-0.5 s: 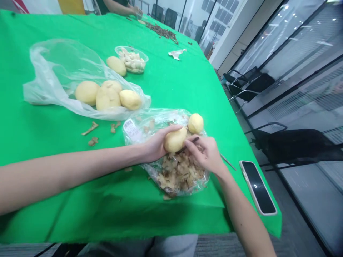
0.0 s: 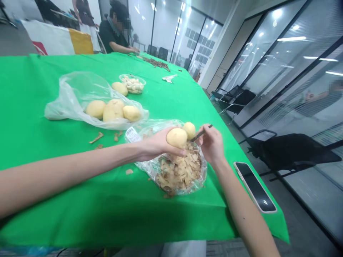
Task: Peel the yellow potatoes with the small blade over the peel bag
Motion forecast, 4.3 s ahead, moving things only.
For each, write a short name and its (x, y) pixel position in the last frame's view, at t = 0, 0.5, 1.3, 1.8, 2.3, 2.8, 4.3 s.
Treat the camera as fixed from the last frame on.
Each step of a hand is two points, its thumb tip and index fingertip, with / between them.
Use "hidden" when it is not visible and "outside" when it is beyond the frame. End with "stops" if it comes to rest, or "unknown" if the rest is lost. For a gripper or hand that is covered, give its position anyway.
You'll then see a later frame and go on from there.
peeled yellow potato: (177, 138) (173, 147) (166, 144) (163, 145) (164, 145) (165, 142) (167, 147)
small black blade: (200, 133) (189, 139) (181, 141) (179, 143) (180, 142) (182, 141) (180, 131)
left hand: (189, 155)/(188, 135) (182, 155)/(179, 144) (170, 124)/(175, 132) (169, 126)/(169, 128) (164, 121)/(169, 129) (166, 119)/(175, 134) (172, 159)/(177, 141)
right hand: (202, 125)/(200, 133) (188, 130)/(187, 137) (183, 135)/(180, 142) (181, 137)/(177, 144) (182, 134)/(179, 142) (185, 134)/(180, 140) (180, 123)/(178, 132)

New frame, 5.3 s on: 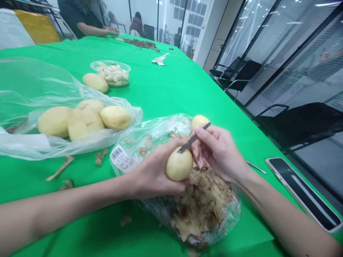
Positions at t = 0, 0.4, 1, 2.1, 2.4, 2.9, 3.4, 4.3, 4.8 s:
small black blade: (193, 138) (193, 140) (195, 141) (195, 145) (199, 142) (199, 143) (199, 144) (200, 148) (205, 148)
left hand: (188, 182)/(192, 159) (188, 182)/(196, 162) (188, 184)/(195, 165) (186, 187)/(203, 167) (188, 187)/(204, 162) (187, 187)/(198, 164) (188, 188)/(199, 163) (191, 189)/(199, 166) (186, 187)/(198, 156)
right hand: (193, 126)/(194, 142) (193, 128)/(193, 147) (195, 130)/(195, 146) (197, 135)/(195, 149) (199, 130)/(198, 148) (200, 132)/(200, 148) (200, 134)/(199, 149) (201, 139)/(197, 151) (206, 139)/(202, 151)

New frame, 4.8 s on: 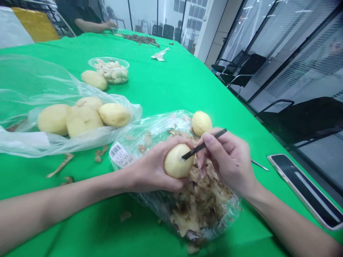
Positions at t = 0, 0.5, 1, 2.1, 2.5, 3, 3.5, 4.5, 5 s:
small black blade: (203, 145) (200, 148) (208, 149) (228, 165) (212, 185) (211, 189) (212, 158) (206, 188) (208, 186)
left hand: (184, 184)/(197, 153) (187, 186)/(196, 153) (187, 181)/(194, 150) (188, 177)/(191, 148) (188, 177)/(191, 147) (190, 178)/(190, 147) (189, 178)/(190, 147) (193, 176)/(191, 147) (197, 176)/(190, 147)
right hand: (205, 135)/(200, 148) (201, 141)/(198, 152) (209, 140)/(202, 149) (221, 163)/(209, 158) (202, 188)/(186, 194) (196, 185)/(183, 190) (208, 159)/(197, 162) (198, 181)/(186, 183) (199, 181)/(188, 181)

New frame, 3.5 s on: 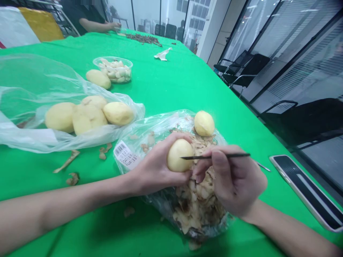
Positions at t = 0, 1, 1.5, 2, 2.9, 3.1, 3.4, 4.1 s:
small black blade: (215, 156) (210, 185) (211, 183) (210, 183) (207, 183) (207, 185) (222, 179) (226, 162)
left hand: (191, 176)/(193, 146) (196, 174)/(193, 146) (200, 175)/(193, 146) (194, 174)/(191, 145) (198, 173)/(189, 144) (196, 172)/(189, 143) (196, 171)/(189, 143) (191, 174)/(190, 143)
right hand: (211, 158)/(200, 160) (201, 178)/(189, 180) (202, 179)/(192, 179) unknown

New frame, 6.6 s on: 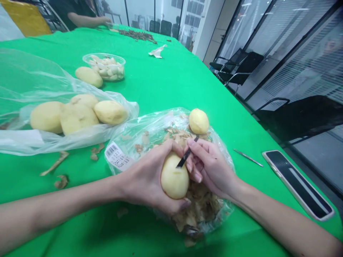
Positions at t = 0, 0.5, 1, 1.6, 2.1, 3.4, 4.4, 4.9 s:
right hand: (186, 138)/(190, 159) (185, 140)/(189, 158) (186, 139)/(189, 159) (188, 141)/(190, 159) (187, 138)/(192, 158) (187, 138)/(193, 159) (184, 142)/(189, 163) (184, 143)/(190, 166)

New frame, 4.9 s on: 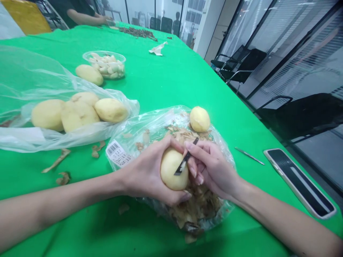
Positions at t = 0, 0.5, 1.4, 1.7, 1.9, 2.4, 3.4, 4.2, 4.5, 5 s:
small black blade: (186, 156) (190, 152) (191, 153) (191, 153) (192, 153) (191, 155) (212, 135) (201, 146) (197, 145) (208, 135)
left hand: (191, 200)/(185, 159) (192, 199)/(185, 157) (190, 195)/(185, 156) (191, 194)/(184, 158) (191, 193)/(184, 157) (191, 191)/(182, 156) (191, 204)/(182, 154) (190, 196)/(182, 155) (190, 203)/(186, 160) (193, 196)/(193, 141)
right hand: (184, 141)/(191, 164) (187, 136)/(193, 158) (190, 137)/(194, 158) (189, 138)/(193, 158) (189, 138)/(193, 158) (190, 138)/(193, 157) (211, 125)/(206, 142) (203, 134)/(199, 144) (201, 132)/(196, 144) (213, 121)/(209, 138)

